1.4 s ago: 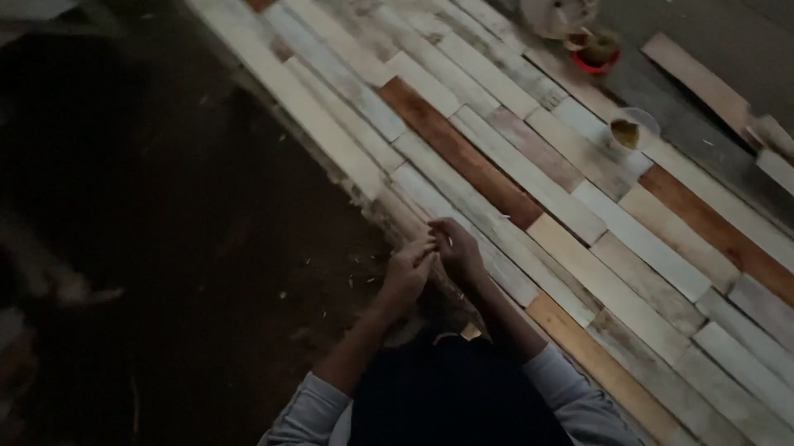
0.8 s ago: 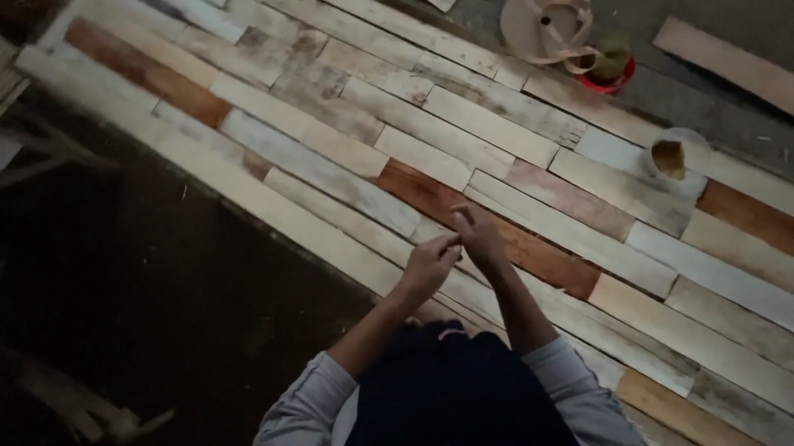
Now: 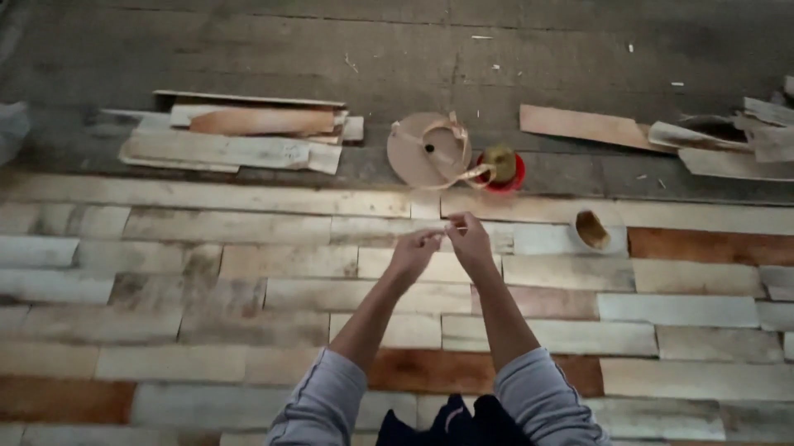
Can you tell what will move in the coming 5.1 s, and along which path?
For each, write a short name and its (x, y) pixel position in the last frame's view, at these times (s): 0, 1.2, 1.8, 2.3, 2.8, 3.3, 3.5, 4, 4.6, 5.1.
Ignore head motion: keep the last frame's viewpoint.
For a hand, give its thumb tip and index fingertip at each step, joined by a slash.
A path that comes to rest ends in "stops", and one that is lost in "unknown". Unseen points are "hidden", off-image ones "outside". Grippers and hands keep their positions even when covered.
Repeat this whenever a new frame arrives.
roll of brown paper tape: (429, 150) (425, 147) (386, 327) (272, 433) outside (162, 417) (205, 420) (256, 418) (294, 381) (283, 376)
red cup with sponge: (500, 170) (500, 170) (459, 206) (279, 328) (185, 346) (175, 356) stops
left hand: (439, 238)/(444, 228) (395, 128)/(382, 140) (342, 328)/(352, 313) outside/(227, 426) outside (108, 416)/(119, 404) (170, 399)/(175, 387) (231, 397)/(233, 372) (259, 356)/(269, 340) (242, 352)/(252, 336)
right hand: (447, 226)/(450, 217) (501, 202)/(495, 193) (456, 234)/(459, 240) (301, 360)/(307, 354) (201, 387)/(204, 366) (258, 336)/(259, 332) (289, 319)/(286, 316) (320, 310)/(314, 298) (312, 351)/(300, 327) (311, 371)/(295, 346)

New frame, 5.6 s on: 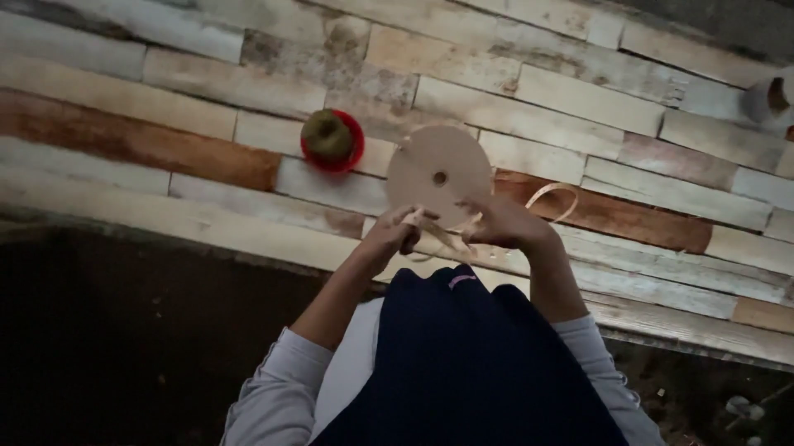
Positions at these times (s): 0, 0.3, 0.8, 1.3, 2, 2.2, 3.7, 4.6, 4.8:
strip of perforated paper tape: hidden hidden hidden hidden hidden hidden hidden (376, 243) (356, 247)
left hand: (421, 214)/(434, 215) (417, 223)/(438, 206) (421, 177)/(430, 186) (353, 164)/(358, 140) (279, 267)/(275, 276) (361, 216)/(362, 222) (382, 189)/(385, 191) (350, 185)/(349, 189) (344, 193)/(343, 197)
right hand: (463, 241)/(457, 205) (475, 210)/(468, 201) (399, 254)/(386, 248) (453, 172)/(458, 149) (428, 236)/(422, 235) (433, 219)/(427, 212) (440, 143)/(438, 139) (423, 149)/(428, 155) (426, 143)/(429, 150)

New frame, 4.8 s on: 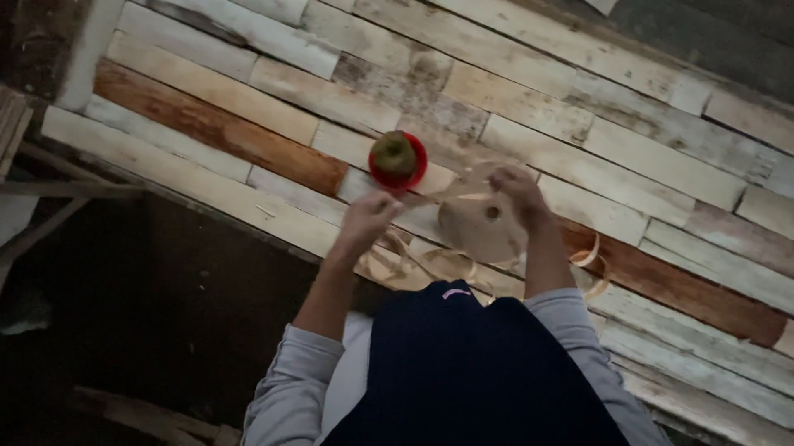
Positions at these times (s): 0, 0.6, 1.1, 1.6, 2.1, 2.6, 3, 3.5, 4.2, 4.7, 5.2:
red cup with sponge: (397, 160) (397, 160) (410, 145) (256, 117) (241, 109) stops
strip of perforated paper tape: (403, 260) (255, 234) (156, 203) (138, 74) (215, 94) (237, 98) (245, 88) (227, 80) (22, 74) (29, 75) (204, 101)
left hand: (402, 208)/(400, 211) (230, 201)/(248, 196) (135, 155)/(150, 150) (129, 97)/(148, 91) (170, 115)/(186, 124) (213, 122)/(213, 130) (216, 118)/(221, 131) (142, 80)/(143, 96) outside (40, 81)/(50, 92) (191, 115)/(194, 124)
right hand: (487, 174)/(488, 182) (459, 164)/(454, 169) (442, 153)/(443, 151) (271, 112)/(282, 101) (260, 64)/(259, 69) (261, 84)/(269, 72) (205, 130)/(203, 95) (220, 137)/(232, 105) (150, 105)/(158, 101) (38, 50)/(46, 25) (235, 47)/(262, 61)

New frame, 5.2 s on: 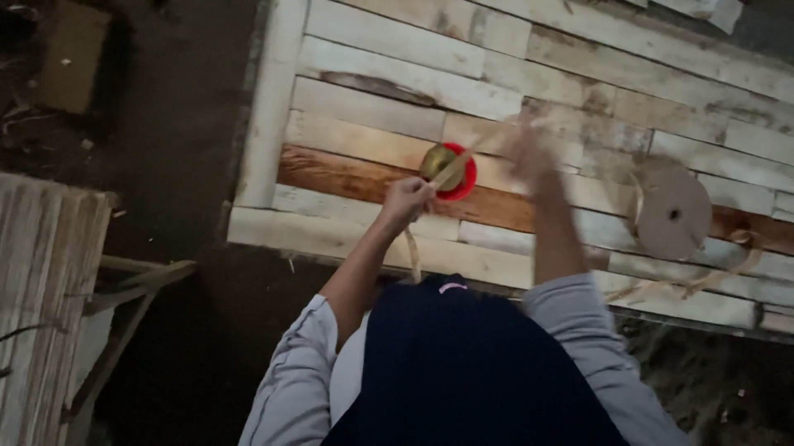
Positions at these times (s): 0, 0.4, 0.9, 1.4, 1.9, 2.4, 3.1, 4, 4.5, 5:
strip of perforated paper tape: (447, 172) (438, 169) (412, 182) (419, 208) (245, 226) (272, 185) (246, 65) (286, 55) (297, 43) (284, 12)
left hand: (433, 189)/(434, 197) (429, 182)/(429, 189) (391, 190)/(392, 200) (352, 188)/(366, 183) (245, 159)/(246, 186) (241, 82)/(264, 80) (215, 7)/outside outside outside outside
right hand: (530, 121)/(522, 126) (455, 186)/(441, 166) (444, 191)/(434, 161) (401, 138)/(392, 148) (195, 195)/(191, 220) (266, 169)/(250, 188) (260, 95)/(235, 101) (320, 107)/(322, 111) (303, 96)/(304, 100) (305, 114)/(294, 120)

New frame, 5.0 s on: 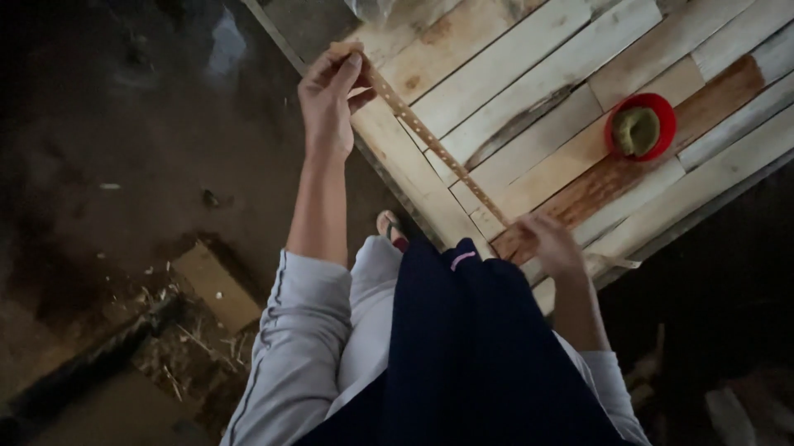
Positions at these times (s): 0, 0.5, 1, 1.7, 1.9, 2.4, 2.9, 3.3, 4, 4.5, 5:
strip of perforated paper tape: (465, 177) (439, 140) (428, 156) (427, 158) (425, 158) (426, 156) (425, 158) (429, 162) (441, 180) (454, 189) (466, 205)
left hand: (356, 59)/(362, 52) (343, 32)/outside (353, 58)/(345, 69) (350, 68)/(355, 74) (354, 68)/(354, 74) (352, 72)/(346, 66) (371, 88)/(363, 60) (374, 83)/(365, 60) (389, 97)/(364, 61) (410, 133)/(405, 110) (413, 134)/(403, 113)
right hand: (526, 221)/(514, 230) (446, 166)/(444, 157) (440, 173)/(439, 186) (437, 170)/(436, 183) (437, 168)/(435, 180) (436, 165)/(433, 180) (435, 170)/(434, 185) (436, 173)/(438, 187) (452, 199)/(456, 210) (462, 202)/(461, 212) (475, 224)/(480, 235)

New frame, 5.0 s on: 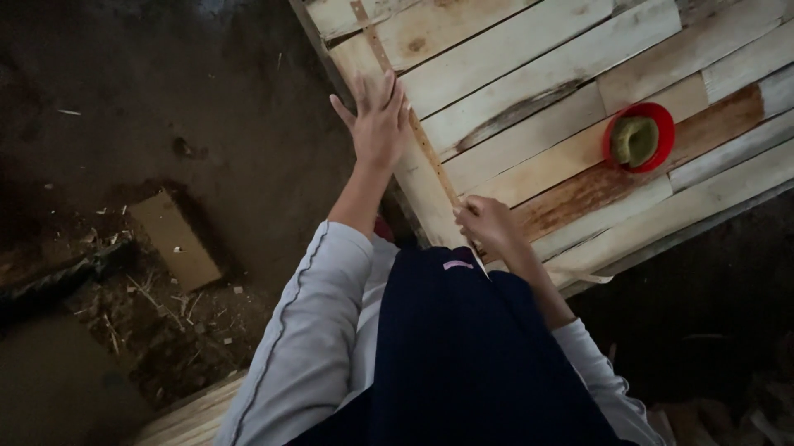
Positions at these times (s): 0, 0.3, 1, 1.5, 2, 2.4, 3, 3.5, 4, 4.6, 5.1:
strip of perforated paper tape: (449, 188) (451, 197) (453, 199) (463, 213) (472, 230) (471, 232) (475, 246) (481, 254) (484, 259) (463, 217) (460, 216)
left hand: (406, 103)/(399, 78) (408, 101)/(402, 80) (434, 156)/(427, 135) (443, 169)/(423, 134) (388, 207)/(389, 172) (457, 192)/(440, 155) (463, 218)/(450, 179) (471, 216)/(460, 186) (481, 221)/(465, 191) (493, 252)/(482, 220) (492, 254)/(487, 226)
right hand: (455, 209)/(459, 222) (458, 219)/(457, 232) (459, 216)/(458, 230) (472, 242)/(470, 245) (484, 258)/(484, 268) (484, 261)/(477, 269) (490, 281)/(484, 273) (499, 292)/(493, 297) (498, 294)/(492, 298) (494, 299)/(491, 303) (506, 306)/(503, 305)

